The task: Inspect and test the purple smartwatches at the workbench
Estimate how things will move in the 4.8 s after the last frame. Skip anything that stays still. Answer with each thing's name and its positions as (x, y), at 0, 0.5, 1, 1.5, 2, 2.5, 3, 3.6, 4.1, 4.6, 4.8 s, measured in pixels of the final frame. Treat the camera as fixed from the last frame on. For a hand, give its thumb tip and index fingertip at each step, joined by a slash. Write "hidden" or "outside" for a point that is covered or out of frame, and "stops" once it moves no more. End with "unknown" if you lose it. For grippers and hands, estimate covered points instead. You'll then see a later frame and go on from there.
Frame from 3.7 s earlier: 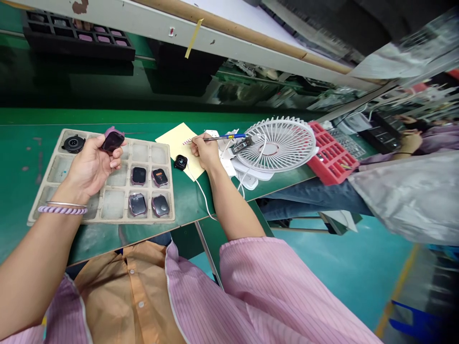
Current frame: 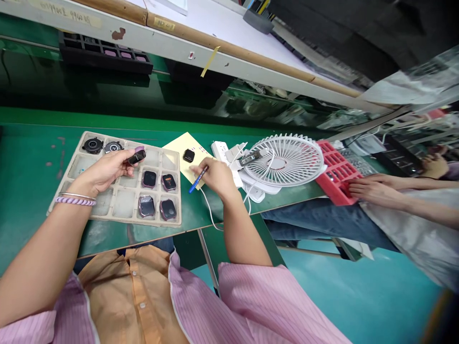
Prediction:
purple square smartwatch: (136, 156) (136, 156) (138, 157) (138, 157) (136, 160) (123, 157) (106, 185) (116, 189) stops
purple square smartwatch: (168, 209) (168, 209) (168, 209) (168, 209) (168, 209) (168, 209) (168, 209) (168, 209) (62, 167) (66, 166) (68, 154)
purple square smartwatch: (146, 206) (146, 206) (146, 206) (146, 206) (146, 206) (146, 206) (146, 206) (146, 206) (146, 206) (87, 159) (108, 154)
blue pen: (199, 179) (211, 172) (197, 176) (197, 184) (185, 178) stops
beige compartment tray: (120, 180) (120, 180) (120, 180) (120, 180) (121, 181) (117, 191) (103, 194) (105, 194) (122, 196) stops
white charging cable: (209, 205) (220, 198) (214, 198) (211, 195) stops
left hand: (137, 150)/(139, 158) (135, 150)/(138, 158) (135, 153)/(140, 160) (135, 153)/(140, 161) (133, 152)/(138, 163) (119, 152)/(119, 163) (101, 179)/(106, 175) (28, 214)/outside (62, 167)/(55, 159) (70, 171)/(65, 158) (79, 157)/(75, 151)
right hand: (189, 168)/(195, 171) (200, 160)/(197, 163) (193, 161)/(190, 157) (204, 167)/(186, 161) (173, 157)/(161, 144) (152, 163)/(151, 157) (146, 205)/(138, 185) (140, 193)/(136, 194) (119, 183)/(119, 188) (86, 162)/(90, 156) (97, 150)/(103, 151)

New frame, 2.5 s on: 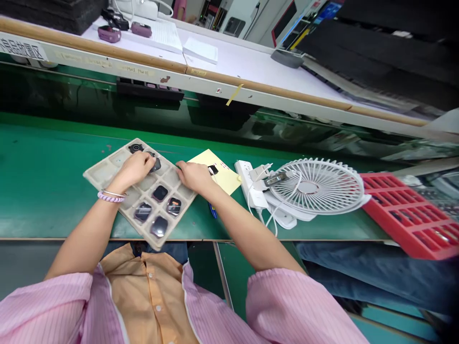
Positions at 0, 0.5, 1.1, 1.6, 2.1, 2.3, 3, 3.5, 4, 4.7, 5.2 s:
purple square smartwatch: (155, 163) (138, 184) (145, 189) stops
purple square smartwatch: (159, 226) (159, 226) (159, 226) (109, 165) (111, 164) (115, 155) (135, 160) stops
purple square smartwatch: (143, 211) (143, 211) (143, 211) (143, 211) (127, 161) (144, 159) (153, 163) (154, 160) stops
beige compartment tray: (143, 192) (133, 192) (135, 192) (148, 196) stops
left hand: (153, 158)/(151, 167) (136, 177)/(139, 175) (84, 195)/(66, 180) (110, 164)/(105, 159) (114, 169)/(112, 159) (123, 158)/(121, 154) (141, 163)/(140, 151) (145, 161)/(143, 147) (142, 162)/(141, 146) stops
right hand: (178, 171)/(177, 166) (169, 206)/(164, 189) (165, 195)/(161, 196) (150, 183)/(149, 187) (126, 163)/(129, 159) (137, 155)/(141, 156) (152, 163)/(148, 155) (156, 161)/(150, 153) stops

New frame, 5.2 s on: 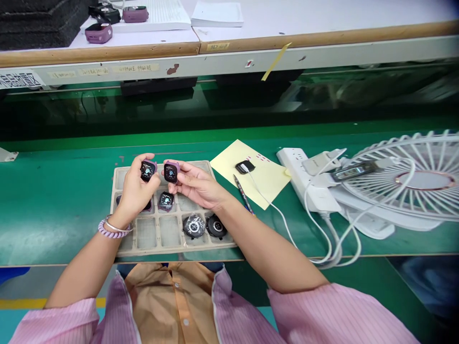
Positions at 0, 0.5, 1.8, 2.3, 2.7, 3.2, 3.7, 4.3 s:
purple square smartwatch: (147, 171) (147, 170) (153, 167) (157, 170) (159, 172) (158, 171) (158, 171) (162, 173)
left hand: (155, 174)/(153, 158) (153, 174)/(152, 158) (159, 170)/(154, 153) (159, 172)/(157, 158) (162, 176)/(159, 162) (165, 176)/(157, 163) (163, 179)/(158, 161) (161, 178)/(162, 162)
right hand: (174, 178)/(165, 163) (173, 178)/(165, 163) (173, 168)/(167, 159) (173, 176)/(171, 161) (173, 174)/(171, 162) (173, 178)/(169, 162) (173, 181)/(170, 161) (172, 173)/(172, 163)

